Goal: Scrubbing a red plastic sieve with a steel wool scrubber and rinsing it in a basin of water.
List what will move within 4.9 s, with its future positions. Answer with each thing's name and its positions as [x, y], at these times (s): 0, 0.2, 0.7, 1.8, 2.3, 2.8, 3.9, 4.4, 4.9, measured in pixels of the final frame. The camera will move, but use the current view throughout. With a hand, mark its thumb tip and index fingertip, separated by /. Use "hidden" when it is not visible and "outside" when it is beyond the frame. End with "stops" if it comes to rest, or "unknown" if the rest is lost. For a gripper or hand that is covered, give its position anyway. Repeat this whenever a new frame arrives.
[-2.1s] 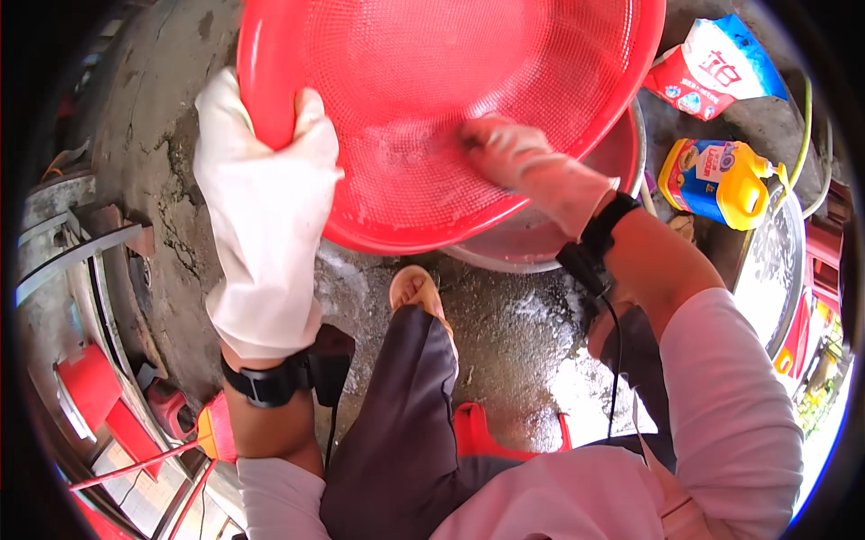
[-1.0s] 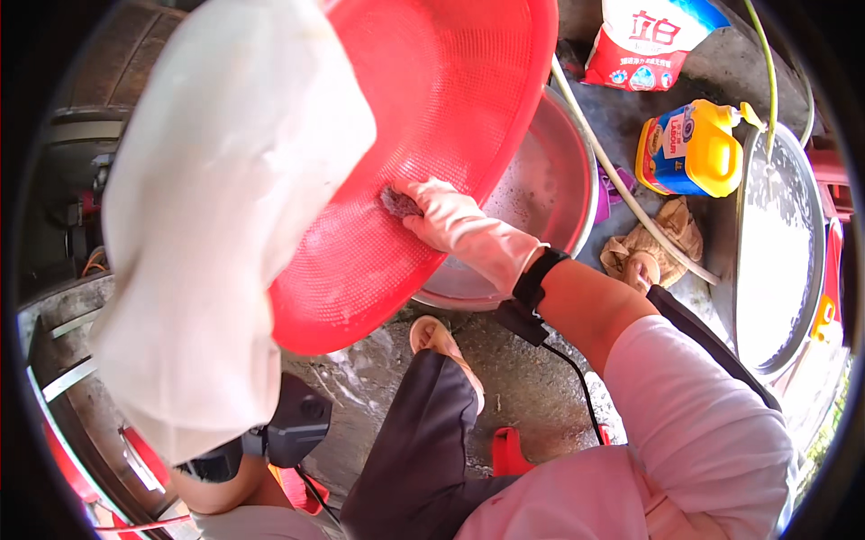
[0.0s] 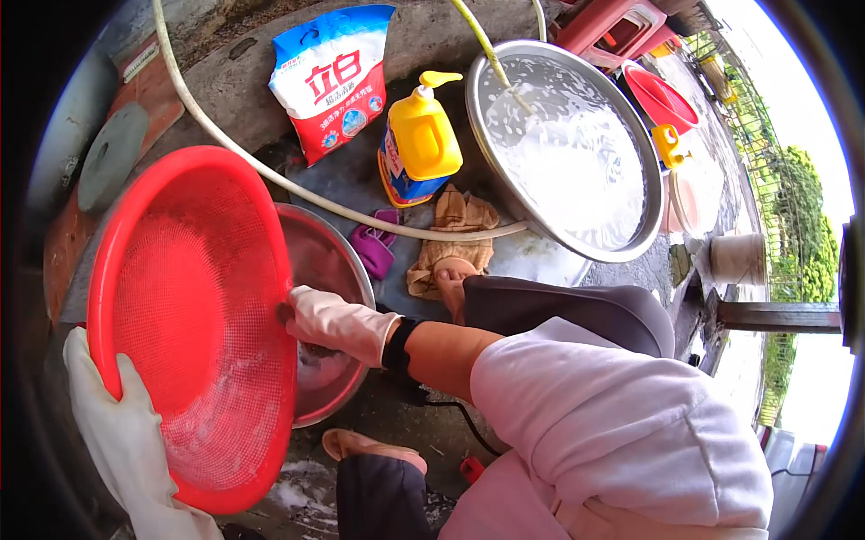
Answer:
red plastic sieve: [189, 324] [182, 339] [175, 380] [172, 380] [169, 378] [177, 361] [172, 385] [177, 362] [178, 374]
steel wool scrubber: [284, 313] [256, 318] [243, 373] [230, 417] [238, 401] [261, 355] [225, 444] [239, 385] [216, 432]
left hand: [105, 371]/[76, 344] [106, 363]/[81, 337] [116, 372]/[105, 336] [117, 368]/[105, 336] [117, 375]/[108, 337] [129, 338]/[121, 297] [119, 377]/[105, 341] [121, 357]/[111, 326] [118, 366]/[109, 333]
right hand: [294, 336]/[294, 327] [269, 334]/[263, 312] [256, 387]/[240, 375] [242, 405]/[231, 400] [243, 403]/[240, 400] [266, 361]/[262, 358] [238, 444]/[222, 441] [240, 403]/[231, 399] [236, 439]/[221, 434]

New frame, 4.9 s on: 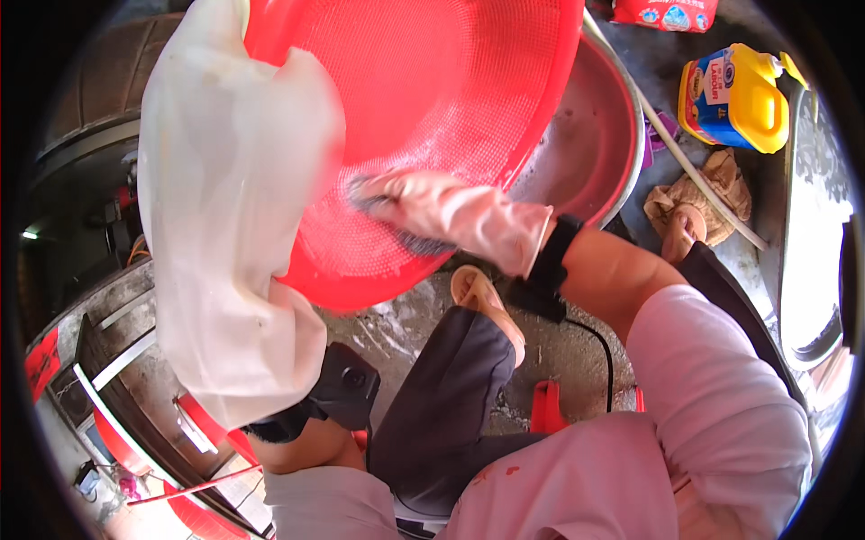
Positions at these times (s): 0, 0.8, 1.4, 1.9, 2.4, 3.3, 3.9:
red plastic sieve: [406, 101] [382, 102] [419, 76] [377, 104] [404, 85] [392, 97] [409, 86]
steel wool scrubber: [365, 196] [377, 195] [409, 171] [308, 205] [405, 179] [363, 208] [375, 183]
left hand: [303, 48]/[314, 7] [290, 67]/[288, 26] [291, 47]/[289, 5] [294, 57]/[295, 20] [299, 42]/outside [304, 54]/[297, 8] [318, 51]/[313, 4]
right hand: [384, 214]/[369, 200] [388, 207]/[373, 198] [389, 196]/[373, 185] [347, 211]/[335, 191] [402, 176]/[394, 167] [386, 212]/[374, 205] [396, 189]/[377, 176]

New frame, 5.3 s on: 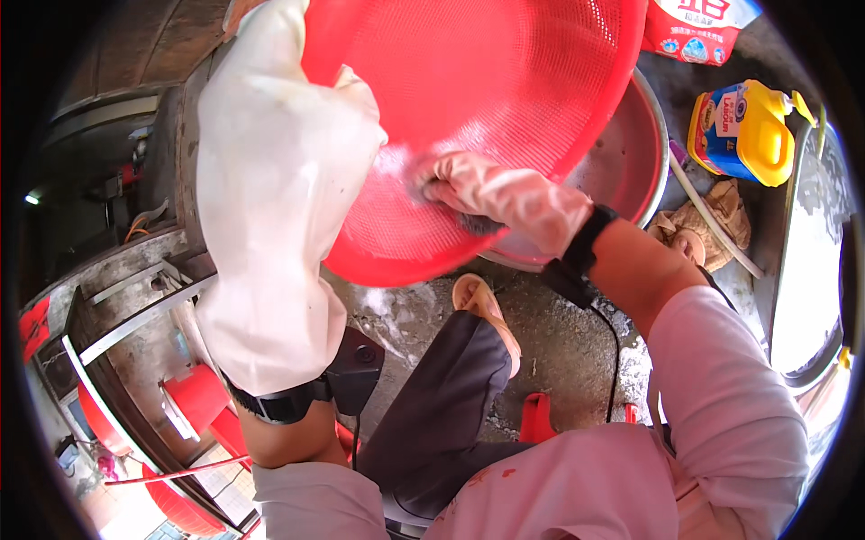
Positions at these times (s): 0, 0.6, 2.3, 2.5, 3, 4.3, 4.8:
red plastic sieve: [453, 81] [469, 67] [461, 84] [445, 97] [438, 108] [429, 118] [430, 113]
steel wool scrubber: [424, 185] [496, 162] [528, 130] [510, 142] [517, 141] [453, 195] [475, 180]
left hand: [309, 185]/[301, 131] [359, 162]/[327, 148] [403, 210]/[391, 207] [401, 215]/[388, 214] [404, 221]/[394, 217] [380, 219]/[367, 220] [383, 219]/[368, 218]
right hand: [438, 186]/[424, 179] [496, 176]/[495, 156] [496, 154]/[496, 147] [496, 147]/[500, 140] [503, 139]/[511, 130] [452, 198]/[457, 195] [472, 184]/[482, 183]

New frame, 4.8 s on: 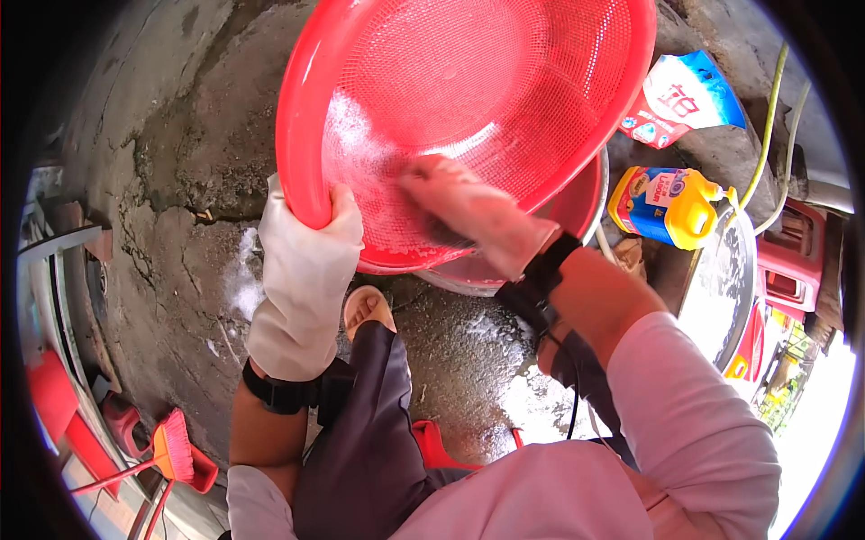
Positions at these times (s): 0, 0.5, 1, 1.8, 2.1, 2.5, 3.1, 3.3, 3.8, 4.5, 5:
red plastic sieve: [457, 84] [461, 85] [473, 84] [494, 58] [491, 66] [505, 63] [483, 66] [484, 64] [490, 72] [495, 76] [500, 80]
steel wool scrubber: [416, 178] [429, 185] [510, 145] [531, 192] [494, 220] [431, 170] [502, 136] [501, 142] [476, 148] [448, 168] [446, 207]
left hand: [336, 184]/[315, 178] [343, 167]/[312, 159] [358, 171]/[328, 162] [345, 144]/[328, 121] [347, 163]/[326, 142] [352, 163]/[334, 142] [344, 141]/[327, 126] [350, 122]/[324, 108] [421, 215]/[413, 195] [416, 206]/[408, 195] [417, 206]/[407, 190]
right hand: [415, 181]/[419, 184] [430, 184]/[427, 179] [502, 152]/[506, 144] [532, 202]/[518, 181] [509, 230]/[486, 215] [428, 172]/[428, 160] [482, 158]/[483, 147] [496, 149]/[497, 132] [470, 163]/[474, 134] [446, 183]/[439, 163] [436, 194]/[450, 197]

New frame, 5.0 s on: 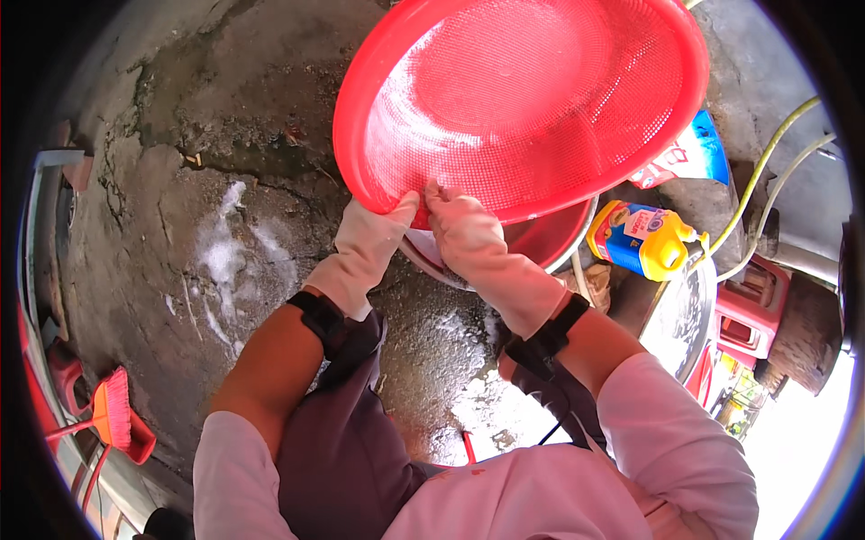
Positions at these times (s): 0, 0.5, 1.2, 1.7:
red plastic sieve: [520, 92] [537, 78] [517, 84] [513, 93]
steel wool scrubber: [437, 200] [453, 157] [438, 154] [431, 187]
right hand: [431, 185]/[441, 192] [437, 177]/[434, 161] [430, 170]/[429, 151] [429, 181]/[423, 177]

